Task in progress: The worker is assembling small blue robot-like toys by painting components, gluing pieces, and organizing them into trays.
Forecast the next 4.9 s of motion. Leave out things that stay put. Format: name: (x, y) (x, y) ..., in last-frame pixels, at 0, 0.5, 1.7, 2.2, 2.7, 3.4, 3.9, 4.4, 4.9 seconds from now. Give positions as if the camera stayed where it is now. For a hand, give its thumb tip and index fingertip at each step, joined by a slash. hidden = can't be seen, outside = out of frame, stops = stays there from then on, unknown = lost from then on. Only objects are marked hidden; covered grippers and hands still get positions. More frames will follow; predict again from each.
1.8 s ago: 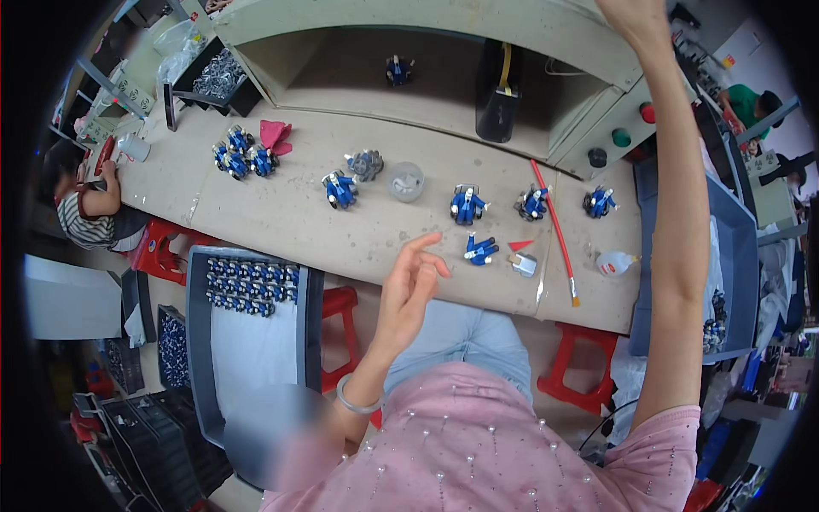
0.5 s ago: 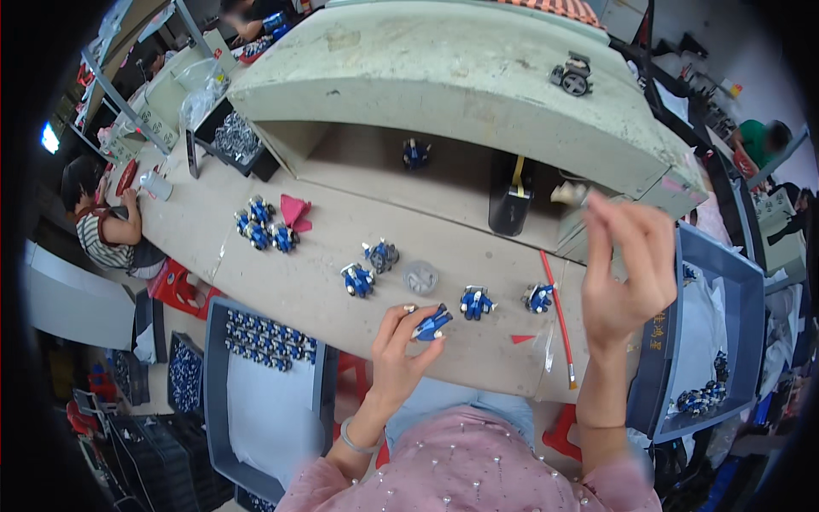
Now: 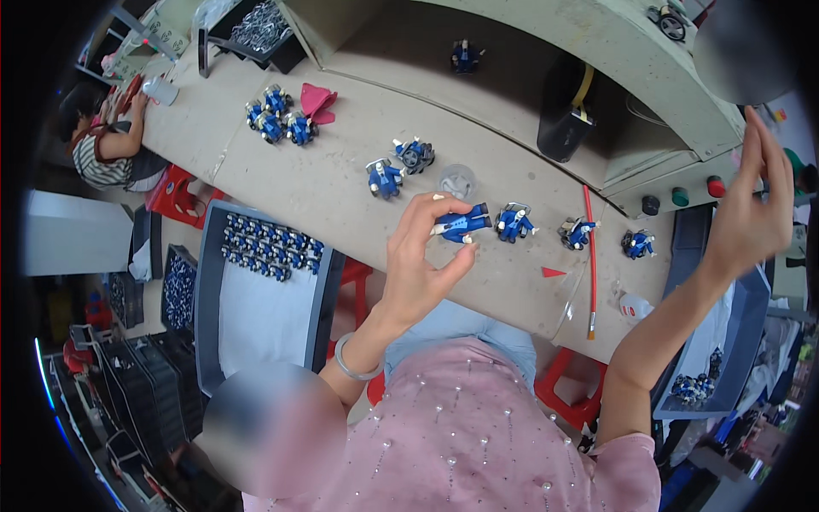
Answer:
blue-suited figure without wheelchair: (462, 224) (497, 229) (508, 101) (515, 112) (515, 112) (515, 112) (515, 112) (515, 112) hidden
red paintbrush: (592, 261) (592, 261) (592, 261) (592, 261) (592, 261) (595, 270) (652, 442) (611, 362) (602, 362)
blue wheelchair figure toy: (711, 264) (711, 264) (711, 264) (700, 255) (596, 428) (452, 342) (513, 330) (514, 307) (504, 314)
left hand: (470, 245)/(462, 208) (498, 252)/(483, 208) (473, 98)/(508, 86) (475, 233)/(521, 195) (573, 416)/(601, 373) (457, 381)/(455, 329) (519, 370)/(518, 321) (522, 335)/(511, 290) (506, 337)/(502, 298)
right hand: (759, 132)/(748, 116) (719, 480)/(685, 495) (766, 320)/(763, 323) (694, 247)/(704, 246) (597, 443)/(603, 424) (599, 307)/(603, 300) (619, 401)/(630, 401) (555, 330)/(567, 329) (532, 342)/(540, 338)

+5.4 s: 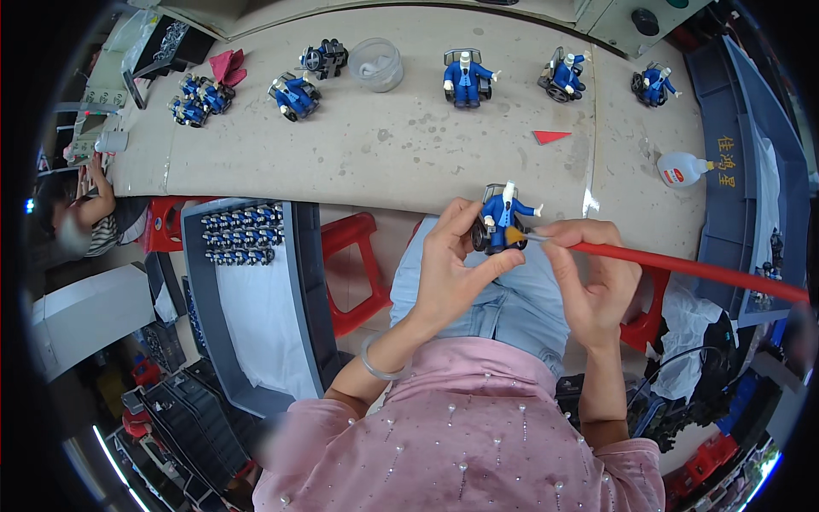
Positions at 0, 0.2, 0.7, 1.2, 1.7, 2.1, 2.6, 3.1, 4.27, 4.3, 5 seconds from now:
red paintbrush: (665, 262) (662, 261) (675, 226) (690, 236) (620, 283) (672, 264) (674, 267) (611, 278) (624, 278) (622, 278) (613, 285)
blue wheelchair figure toy: (504, 219) (514, 225) (517, 222) (501, 219) (496, 217) (492, 218) (494, 232) (496, 241) (520, 220) (520, 220) (519, 236)
left hand: (526, 262)/(504, 202) (535, 262)/(510, 207) (518, 251)/(523, 223) (464, 211)/(521, 212) (449, 201)/(519, 197) (457, 197)/(528, 200) (470, 199)/(551, 227) (470, 207)/(535, 232) (527, 256)/(494, 183) (531, 259)/(489, 179) (534, 273)/(518, 214)
right hand: (551, 248)/(558, 240) (551, 248)/(557, 240) (597, 223)/(610, 215) (597, 217)/(608, 202) (579, 229)/(571, 204) (584, 265)/(564, 243) (621, 236)/(605, 218) (540, 240)/(550, 216) (559, 222)/(567, 210) (559, 223)/(567, 211) (541, 228)/(551, 204)

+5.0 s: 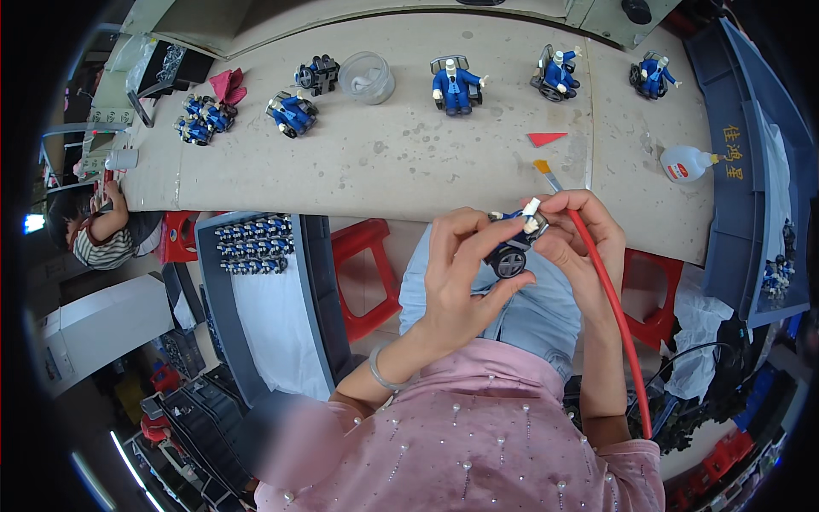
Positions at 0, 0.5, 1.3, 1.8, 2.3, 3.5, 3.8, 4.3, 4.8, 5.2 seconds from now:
red paintbrush: (610, 292) (608, 272) (588, 266) (587, 265) (586, 264) (619, 295) (718, 255) (756, 277) (771, 288) (778, 293)
blue wheelchair figure toy: (514, 243) (512, 242) (522, 239) (521, 240) (519, 239) (387, 225) (277, 279) (301, 256) hidden hidden
left hand: (533, 279)/(511, 222) (500, 260)/(469, 238) (513, 269)/(484, 221) (506, 268)/(486, 226) (504, 265)/(484, 221) (366, 247)/(350, 219) (284, 280)/(272, 272) (303, 265)/(302, 266) (304, 267)/(307, 264) (281, 277)/(285, 275)
right hand: (536, 235)/(547, 210) (543, 243)/(549, 213) (543, 221)/(563, 217) (542, 222)/(558, 222) (540, 223)/(555, 222) (562, 194)/(574, 192) (708, 215)/(714, 201) unknown

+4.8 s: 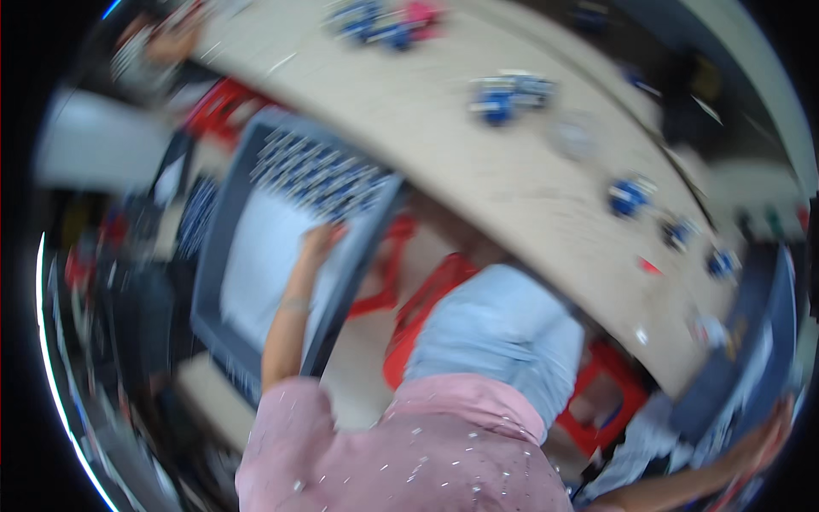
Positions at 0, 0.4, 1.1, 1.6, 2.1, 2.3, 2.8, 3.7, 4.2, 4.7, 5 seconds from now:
red paintbrush: (714, 413) (714, 421) (737, 435) (706, 424) (743, 359) (710, 380) (689, 376) (709, 384) (713, 354) (650, 361) (652, 362)
blue wheelchair figure toy: hidden (743, 386) (749, 408) (705, 401) (603, 306) (594, 307) (605, 286) (605, 302) (603, 323) (612, 329) (617, 318)
left hand: (307, 230)/(310, 228) (272, 225)/(276, 226) (568, 341)/(578, 287) (649, 418)/(680, 350) (608, 331)/(610, 271) (598, 346)/(607, 271) (602, 313)/(607, 270) (600, 334)/(609, 281) (589, 342)/(618, 300) (576, 335)/(619, 304) (592, 349)/(617, 289)
right hand: (779, 418)/(790, 393) (738, 392)/(734, 390) (743, 427)/(756, 407) (711, 412)/(722, 394) (751, 365)/(710, 296) (700, 352)/(650, 331) (654, 334)/(657, 321) (664, 332)/(660, 325) (666, 326)/(661, 321) (614, 342)/(639, 327) (615, 348)/(641, 343)

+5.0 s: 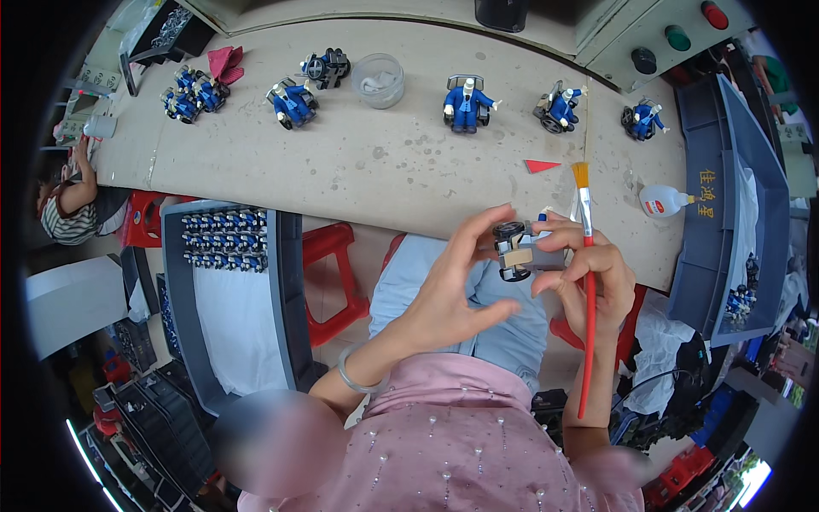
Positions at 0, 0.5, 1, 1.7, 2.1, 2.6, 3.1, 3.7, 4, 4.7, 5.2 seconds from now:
red paintbrush: (590, 288) (606, 289) (599, 295) (597, 300) (604, 296) (587, 304) (578, 312) (584, 308) stops
blue wheelchair figure toy: (522, 248) (511, 243) (514, 250) (512, 248) (513, 266) (501, 238) (500, 240) (500, 252) (498, 255) (502, 262) (508, 277)
left hand: (511, 291)/(509, 214) (511, 285)/(494, 202) (506, 288)/(501, 212) (515, 298)/(491, 213) (474, 271)/(530, 239) (509, 282)/(488, 207) (511, 286)/(482, 217) (515, 292)/(479, 218) (515, 294)/(482, 217) (491, 264)/(495, 230) (477, 251)/(510, 248)
right hand: (531, 284)/(565, 269) (545, 264)/(588, 267) (550, 253)/(583, 265) (548, 253)/(581, 269) (554, 258)/(591, 272) (529, 269)/(569, 264) (526, 259)/(559, 261) (540, 243)/(561, 250) (538, 244)/(557, 252) (538, 244)/(562, 251) (536, 238)/(559, 245)

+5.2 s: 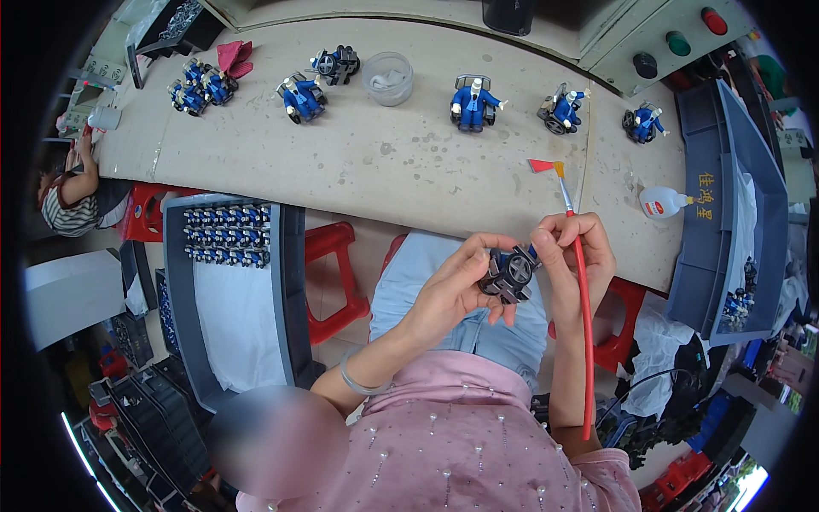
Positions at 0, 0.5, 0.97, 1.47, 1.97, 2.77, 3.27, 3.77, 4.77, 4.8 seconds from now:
red paintbrush: (585, 297) (580, 298) (618, 269) (655, 245) (715, 259) (738, 265) (772, 265) (703, 230) (697, 127) (701, 138)
blue wheelchair figure toy: (511, 273) (517, 296) (266, 259) (278, 264) (292, 245) hidden hidden hidden hidden hidden
blue wheelchair figure toy: hidden hidden hidden hidden hidden (746, 272) (769, 266) (635, 142) (496, 96) (498, 103)
left hand: (480, 247)/(512, 245) (502, 290)/(524, 254) (284, 282)/(261, 243) (292, 273)/(270, 256) (299, 255)/(281, 243) (225, 272)/(202, 273) (293, 192)/(252, 149) (622, 159)/(627, 146) (547, 137)/(479, 64) (549, 145)/(477, 69)
right hand: (538, 234)/(560, 242) (526, 261)/(554, 263) (582, 244)/(597, 236) (624, 211)/(647, 221) unknown

